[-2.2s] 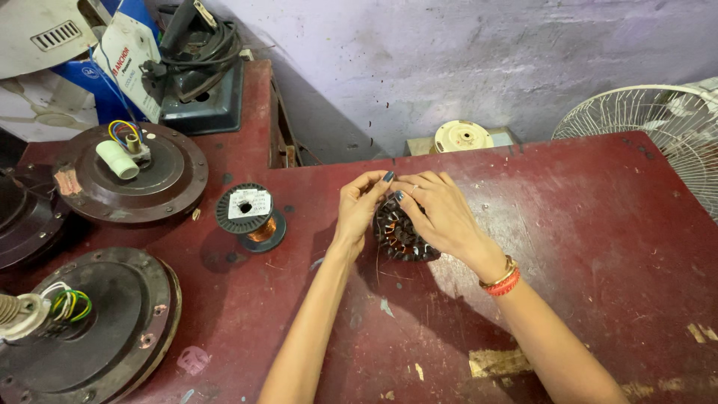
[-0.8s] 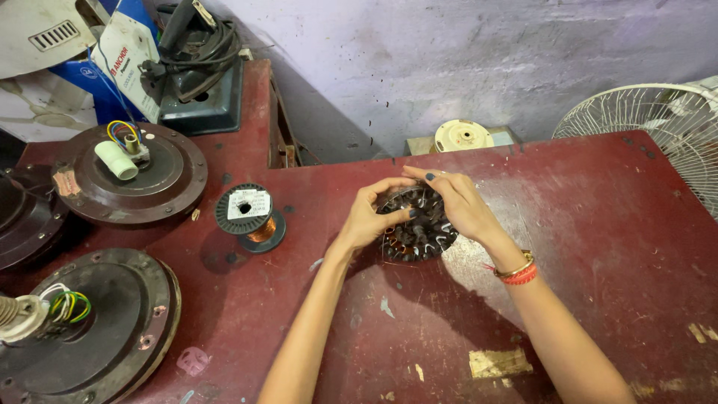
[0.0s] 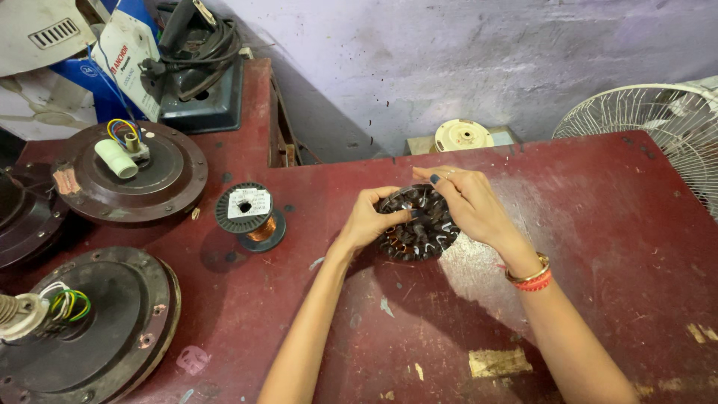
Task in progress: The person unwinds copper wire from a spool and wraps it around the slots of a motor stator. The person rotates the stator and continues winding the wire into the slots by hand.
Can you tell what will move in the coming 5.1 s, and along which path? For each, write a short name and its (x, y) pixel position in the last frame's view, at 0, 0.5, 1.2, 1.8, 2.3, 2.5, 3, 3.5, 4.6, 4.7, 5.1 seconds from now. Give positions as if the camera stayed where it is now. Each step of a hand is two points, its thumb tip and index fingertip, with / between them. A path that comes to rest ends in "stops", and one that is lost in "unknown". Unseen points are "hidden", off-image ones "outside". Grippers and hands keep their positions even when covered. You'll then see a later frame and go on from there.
thin copper wire strand: (426, 182) (428, 188) (428, 216) (436, 222) (428, 209) (428, 210) (426, 217) (418, 222) (409, 179) stops
left hand: (411, 215)/(414, 198) (412, 216)/(413, 196) (411, 217)/(414, 197) (412, 216)/(414, 197) (413, 217)/(414, 200) (413, 216)/(413, 201) (416, 222)/(413, 174) (416, 217)/(412, 179) (403, 204)/(400, 170) (402, 204)/(395, 167) (403, 204)/(404, 179)
right hand: (439, 178)/(420, 170) (439, 184)/(425, 181) (432, 215)/(452, 225) (439, 230)/(444, 210) (434, 214)/(428, 205) (442, 217)/(438, 215) (441, 222)/(441, 223) (430, 227)/(425, 225) (431, 182)/(412, 164) (427, 182)/(408, 160) (425, 185)/(409, 159)

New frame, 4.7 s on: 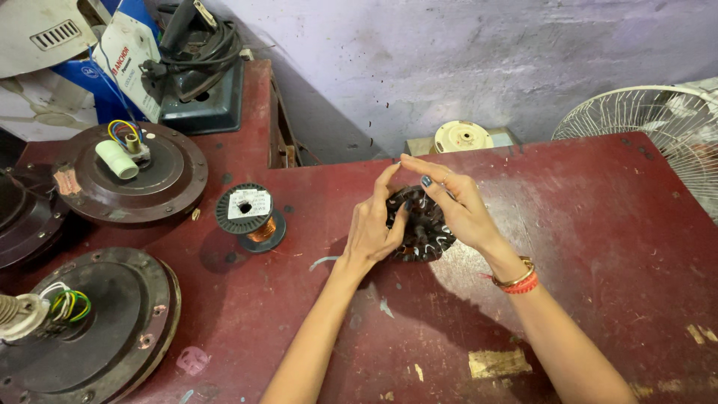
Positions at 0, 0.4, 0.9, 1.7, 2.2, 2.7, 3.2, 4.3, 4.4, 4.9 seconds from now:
thin copper wire strand: (408, 177) (412, 181) (410, 183) (426, 184) (422, 187) (424, 206) (420, 217) (414, 216) (411, 212) (407, 189)
left hand: (402, 205)/(395, 168) (403, 205)/(404, 180) (405, 206)/(397, 187) (414, 219)/(416, 200) (401, 207)/(414, 196) (369, 185)/(407, 192) (389, 187)/(400, 194) (413, 218)/(415, 208) (412, 211)/(412, 207) (401, 196)/(399, 189)
right hand: (426, 183)/(407, 161) (425, 186)/(408, 160) (424, 189)/(407, 163) (447, 180)/(424, 174) (451, 190)/(427, 182) (455, 206)/(433, 210) (444, 213)/(428, 223) (446, 215)/(421, 219) (451, 206)/(422, 210) (456, 181)/(422, 173)

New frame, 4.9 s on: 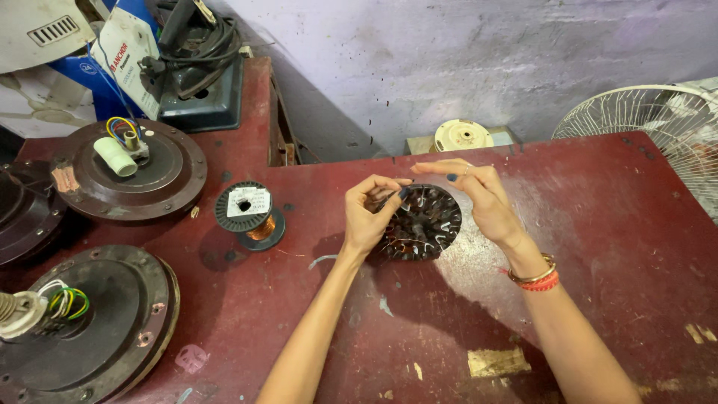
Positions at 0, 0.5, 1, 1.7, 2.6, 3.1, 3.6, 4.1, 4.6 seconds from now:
thin copper wire strand: (408, 187) (411, 185) (418, 185) (422, 187) (425, 185) (428, 190) (427, 224) (424, 239) (421, 232)
left hand: (402, 195)/(401, 188) (402, 197)/(404, 176) (407, 204)/(413, 184) (409, 204)/(411, 183) (409, 210)/(416, 197) (405, 206)/(416, 197) (403, 203)/(413, 196) (394, 215)/(399, 175) (420, 222)/(409, 183)
right hand: (458, 180)/(423, 172) (446, 177)/(416, 171) (444, 177)/(417, 176) (442, 181)/(415, 180) (454, 175)/(430, 174) (443, 194)/(431, 190) (433, 217)/(447, 228) (431, 236)/(433, 250) (423, 229)/(418, 246)

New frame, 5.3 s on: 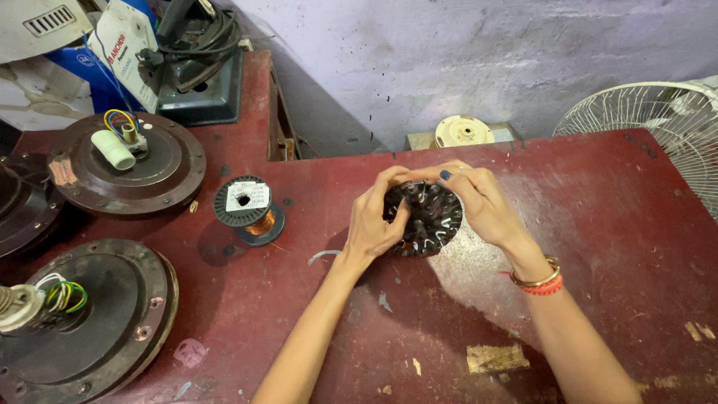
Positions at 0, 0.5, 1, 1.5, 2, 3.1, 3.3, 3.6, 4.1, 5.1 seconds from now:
thin copper wire strand: (406, 182) (401, 175) (402, 176) (401, 178) (405, 178) (411, 180) (412, 178) (415, 179) (432, 179) (432, 215)
left hand: (404, 200)/(402, 169) (404, 198)/(395, 168) (405, 201)/(403, 177) (412, 198)/(397, 176) (416, 202)/(400, 180) (409, 206)/(395, 189) (410, 210)/(400, 186) (413, 212)/(404, 190) (413, 209)/(413, 202) (411, 207)/(417, 197)
right hand: (448, 177)/(420, 179) (429, 183)/(406, 168) (430, 186)/(406, 169) (430, 186)/(406, 171) (439, 177)/(410, 174) (447, 162)/(417, 172) (447, 161)/(415, 170) (445, 163)/(415, 169) (455, 162)/(433, 171) (447, 208)/(433, 225)

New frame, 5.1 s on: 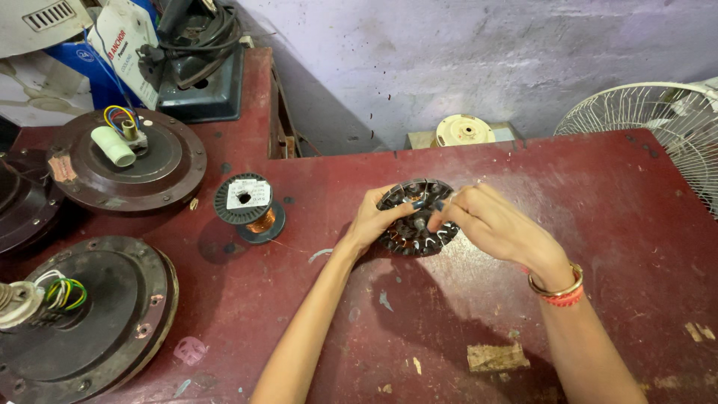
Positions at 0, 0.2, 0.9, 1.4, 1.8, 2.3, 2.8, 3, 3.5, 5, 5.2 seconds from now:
thin copper wire strand: (434, 215) (433, 227) (428, 249) (429, 244) (416, 184) (419, 171) (417, 173) (421, 174) (429, 176) (429, 208) (424, 206)
left hand: (413, 207)/(418, 197) (413, 206)/(416, 196) (429, 215)/(413, 174) (408, 198)/(416, 176) (404, 196)/(402, 174) (406, 196)/(412, 178) (411, 195)/(412, 178) (414, 196)/(410, 182) (418, 206)/(418, 192) (423, 224)/(416, 174) (429, 206)/(413, 168)
right hand: (449, 208)/(435, 225) (443, 221)/(436, 241) (440, 255)/(433, 275) (438, 244)/(430, 262) (446, 179)/(420, 182) (439, 175)/(416, 159) (436, 173)/(416, 157) (438, 171)/(417, 162) (457, 159)/(431, 161) (443, 185)/(428, 209) (438, 192)/(424, 208)

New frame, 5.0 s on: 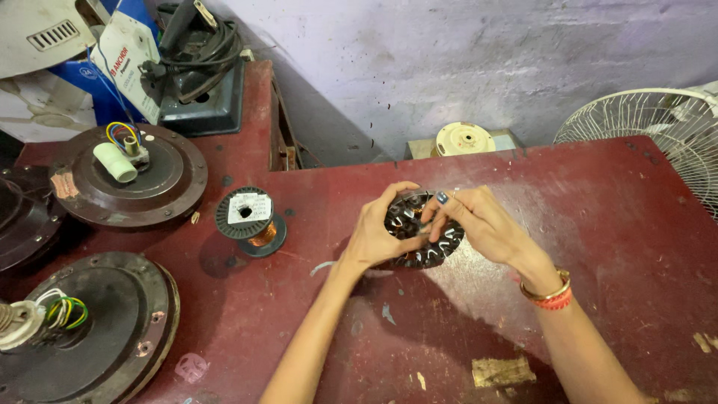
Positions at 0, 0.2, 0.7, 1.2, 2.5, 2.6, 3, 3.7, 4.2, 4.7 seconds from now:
thin copper wire strand: (429, 220) (423, 218) (423, 205) (436, 199) (433, 206) (433, 206) (441, 193) (428, 226) (418, 239) (410, 236)
left hand: (423, 235)/(415, 185) (428, 218)/(412, 180) (411, 210)/(407, 177) (409, 208)/(410, 178) (411, 210)/(401, 188) (412, 211)/(401, 190) (417, 212)/(406, 198) (416, 216)/(409, 194) (405, 225)/(412, 183) (414, 212)/(412, 185)
right hand: (442, 198)/(427, 220) (437, 204)/(423, 219) (441, 200)/(426, 203) (458, 196)/(437, 184) (451, 196)/(424, 166) (452, 195)/(426, 166) (447, 197)/(442, 184) (437, 234)/(434, 234) (430, 248)/(419, 241) (428, 245)/(404, 238)

